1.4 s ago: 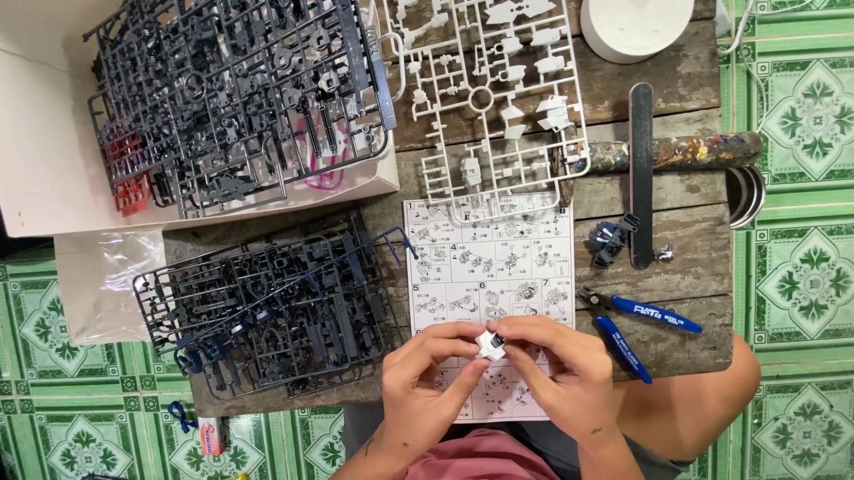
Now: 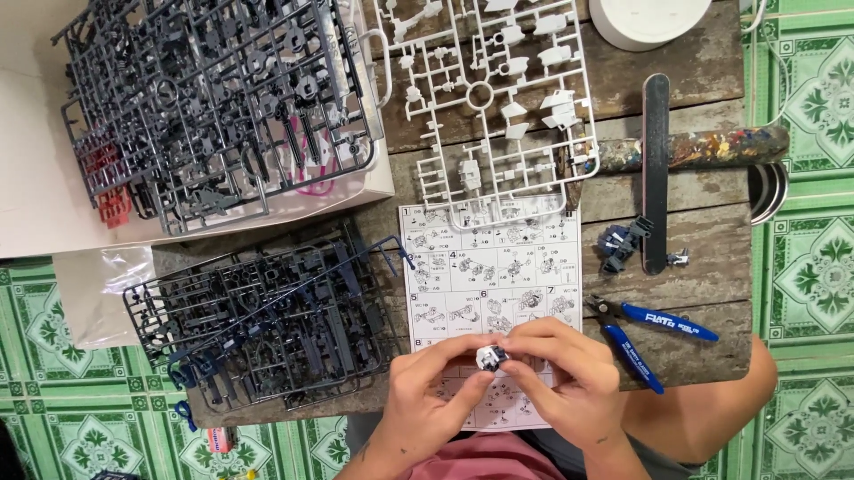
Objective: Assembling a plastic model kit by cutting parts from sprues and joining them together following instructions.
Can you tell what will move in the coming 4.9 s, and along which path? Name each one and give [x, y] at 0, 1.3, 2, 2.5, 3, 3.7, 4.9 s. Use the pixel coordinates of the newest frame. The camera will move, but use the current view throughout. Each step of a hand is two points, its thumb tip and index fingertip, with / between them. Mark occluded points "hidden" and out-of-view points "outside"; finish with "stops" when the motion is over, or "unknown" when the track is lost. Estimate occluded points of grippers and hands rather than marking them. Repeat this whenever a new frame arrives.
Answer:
white plastic sprue: [482, 88] [482, 88] [482, 88] [482, 88] [482, 88] [482, 88] [602, 70]
white and navy model subassembly: [490, 357] [490, 348] [491, 354] [494, 340] [508, 302] stops
left hand: [493, 374]/[493, 339] [491, 364]/[489, 336] [491, 363]/[492, 335] [496, 353]/[491, 324] [510, 315]/[504, 287] [511, 324]/[512, 316] [519, 316]/[499, 269]
right hand: [502, 364]/[503, 343] [541, 293]/[529, 266] [620, 219]/[607, 195] [581, 296]/[583, 255] [541, 308]/[535, 279] [607, 121]/[614, 97] [712, 181]/[758, 115]

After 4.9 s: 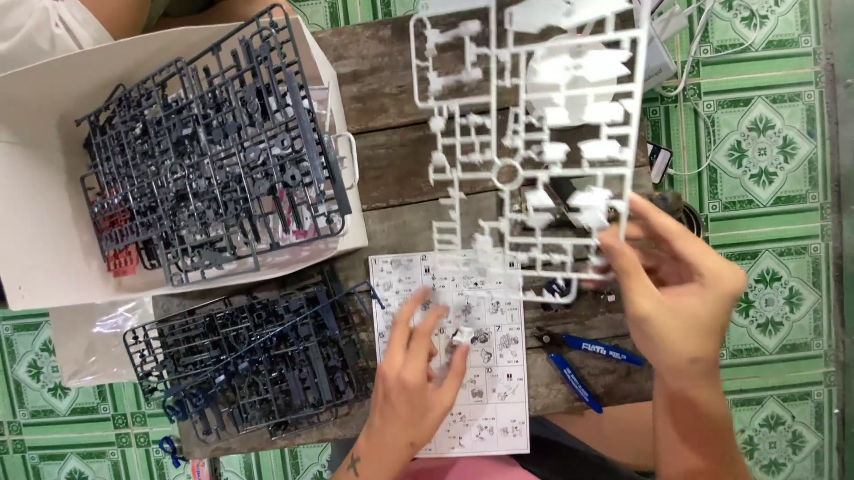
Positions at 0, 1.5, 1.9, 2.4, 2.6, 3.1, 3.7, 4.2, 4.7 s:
white plastic sprue: [523, 149] [478, 371] [480, 383] [477, 381] [479, 371] [491, 362] [449, 329] [383, 346] [358, 356]
blue-handled nippers: [579, 361] [579, 361] [587, 371] [655, 397] [644, 420] [634, 402] outside outside outside
small white armor part: hidden [456, 464] outside outside [453, 471] [473, 464] hidden hidden hidden
left hand: [468, 347]/[450, 308] [435, 368]/[449, 315] [426, 372]/[449, 317] [417, 368]/[449, 322] [416, 359]/[427, 326] [440, 364]/[456, 305] [485, 436]/[452, 348] [459, 420]/[425, 384] [452, 412]/[402, 372]
right hand: [601, 240]/[629, 191] [577, 390]/[589, 348] [581, 404]/[576, 338] [667, 402]/[642, 368] [673, 429]/[628, 381] [594, 403]/[605, 379] outside/[713, 458] outside/[494, 462] outside

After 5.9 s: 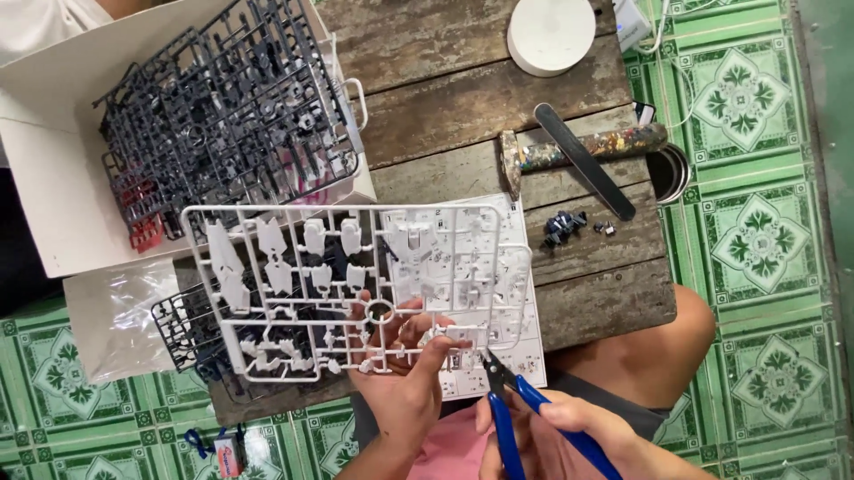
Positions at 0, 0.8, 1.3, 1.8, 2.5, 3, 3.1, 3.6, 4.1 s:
white plastic sprue: [358, 293] [356, 292] [345, 295] [349, 292] [373, 268] [440, 220] [465, 225] [490, 231] [490, 241]
blue-handled nippers: [520, 407] [512, 391] [511, 386] [513, 386] [571, 396] [538, 365] [536, 358] [502, 338] [495, 333]
left hand: [441, 337]/[370, 297] [445, 334]/[366, 298] [445, 333]/[365, 303] [447, 330]/[370, 302] [442, 324]/[377, 276] [441, 312]/[459, 283] [425, 305]/[424, 276] [428, 296]/[429, 247] [436, 291]/[440, 243]
right hand: [540, 406]/[484, 428] [523, 373]/[471, 401] [519, 370]/[475, 391] [518, 367]/[486, 393] [570, 434]/[521, 382] [531, 392]/[515, 332] [534, 382]/[520, 332] [496, 363]/[530, 358] [488, 358]/[524, 351]

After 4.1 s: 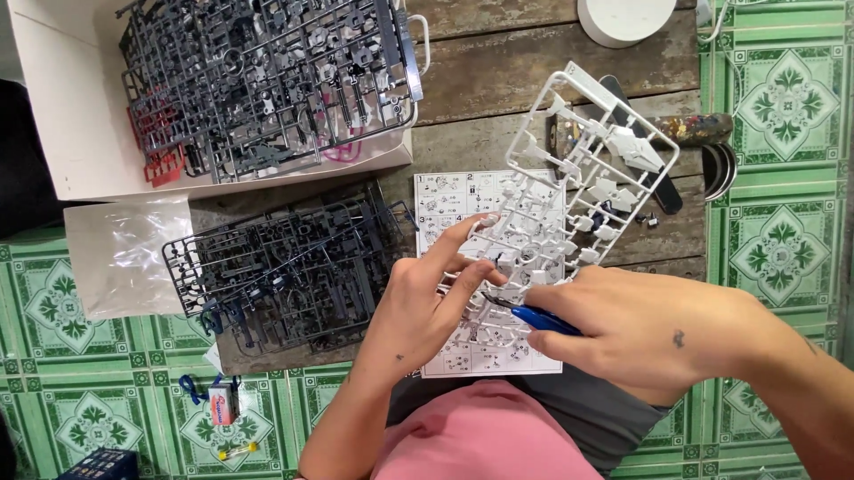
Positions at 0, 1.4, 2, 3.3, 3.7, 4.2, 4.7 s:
white plastic sprue: [550, 220] [575, 220] [638, 144] [504, 75] [495, 70] [490, 68] [485, 66]
blue-handled nippers: [534, 316] [657, 294] [731, 219] [594, 94] [585, 89] [591, 87] [614, 265]
left hand: [485, 265]/[493, 216] [475, 312]/[467, 238] [478, 299]/[479, 289] [494, 295]/[495, 289] [487, 295]/[493, 291] [487, 296]/[491, 293] [483, 304]/[491, 288]
right hand: [526, 340]/[561, 336] [599, 312]/[622, 269] [674, 228]/[696, 213] [552, 118]/[565, 123] [550, 113]/[574, 55] [566, 106]/[578, 43] [609, 276]/[604, 222]

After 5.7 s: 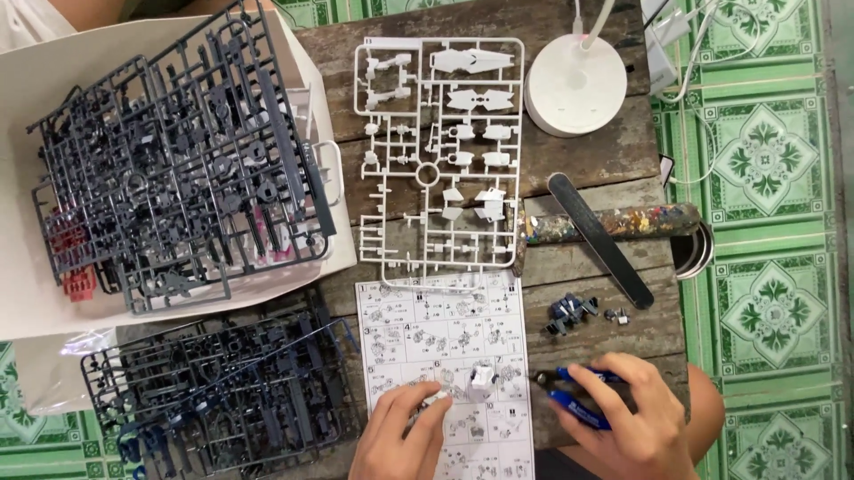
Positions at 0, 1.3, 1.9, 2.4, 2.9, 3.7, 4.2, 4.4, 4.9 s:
blue-handled nippers: [574, 395] [576, 373] stops
small white armor part: [435, 397] [491, 443] [503, 469] [497, 465] [497, 462] [475, 428] [476, 410] [477, 405] [477, 395]
tiny black and white model piece: [610, 315] [610, 315] [610, 315] [610, 315] [610, 315] [609, 320] [552, 390] [533, 391] [523, 393]
left hand: [442, 420]/[449, 401] [491, 458]/[484, 435] outside/[502, 461] outside/[493, 453] outside/[491, 467] [484, 445]/[480, 410] [493, 427]/[478, 400] [495, 425]/[478, 393] [492, 415]/[482, 381]
right hand: [560, 398]/[577, 367] [502, 463]/[509, 430] [520, 467]/[513, 445] [522, 457]/[505, 441] [510, 455]/[502, 436] [614, 329]/[615, 313] [561, 402]/[564, 393] [543, 402]/[545, 396] [527, 398]/[539, 394]

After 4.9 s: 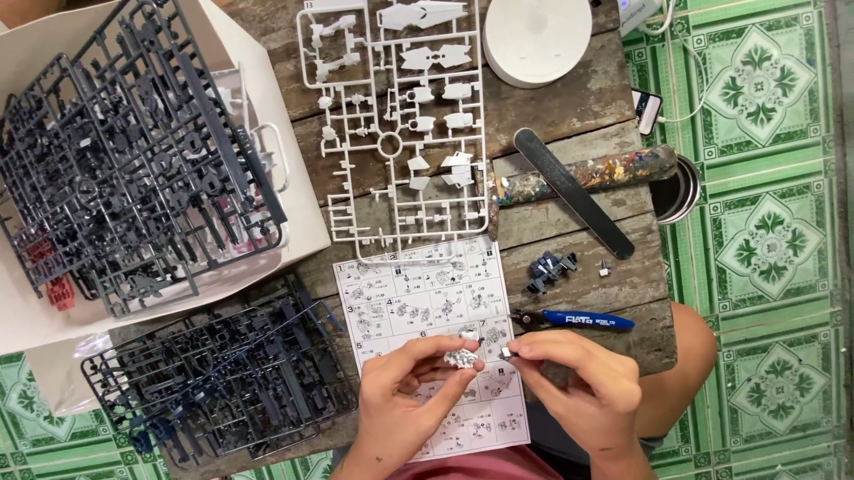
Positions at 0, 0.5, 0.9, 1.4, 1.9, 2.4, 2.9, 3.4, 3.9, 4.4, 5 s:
small white armor part: [460, 359] [464, 368] [468, 381] [469, 391] [472, 394] [472, 399] [474, 431] [477, 463] [477, 469] [477, 468] [473, 449]
tiny black and white model piece: [507, 352] [501, 365] [487, 378] [485, 387] [485, 388] [487, 397] [499, 433] [499, 476] outside outside [498, 469]
left hand: [476, 376]/[464, 345] [480, 384]/[468, 355] [485, 396]/[474, 366] [488, 403]/[475, 376] [485, 401]/[478, 379] [483, 403]/[482, 384] [487, 434]/[496, 420] [493, 461]/[488, 463] [497, 468]/[489, 473] [502, 474]/[487, 470] [498, 455]/[486, 444]
right hand: [510, 356]/[520, 351] [509, 372]/[512, 369] [489, 389]/[500, 383] [494, 392]/[497, 387] [495, 389]/[496, 386] [499, 400]/[499, 393] [509, 425]/[509, 425] [510, 467]/[510, 463] [515, 470]/[512, 469] [513, 473]/[513, 470] [511, 456]/[519, 454]

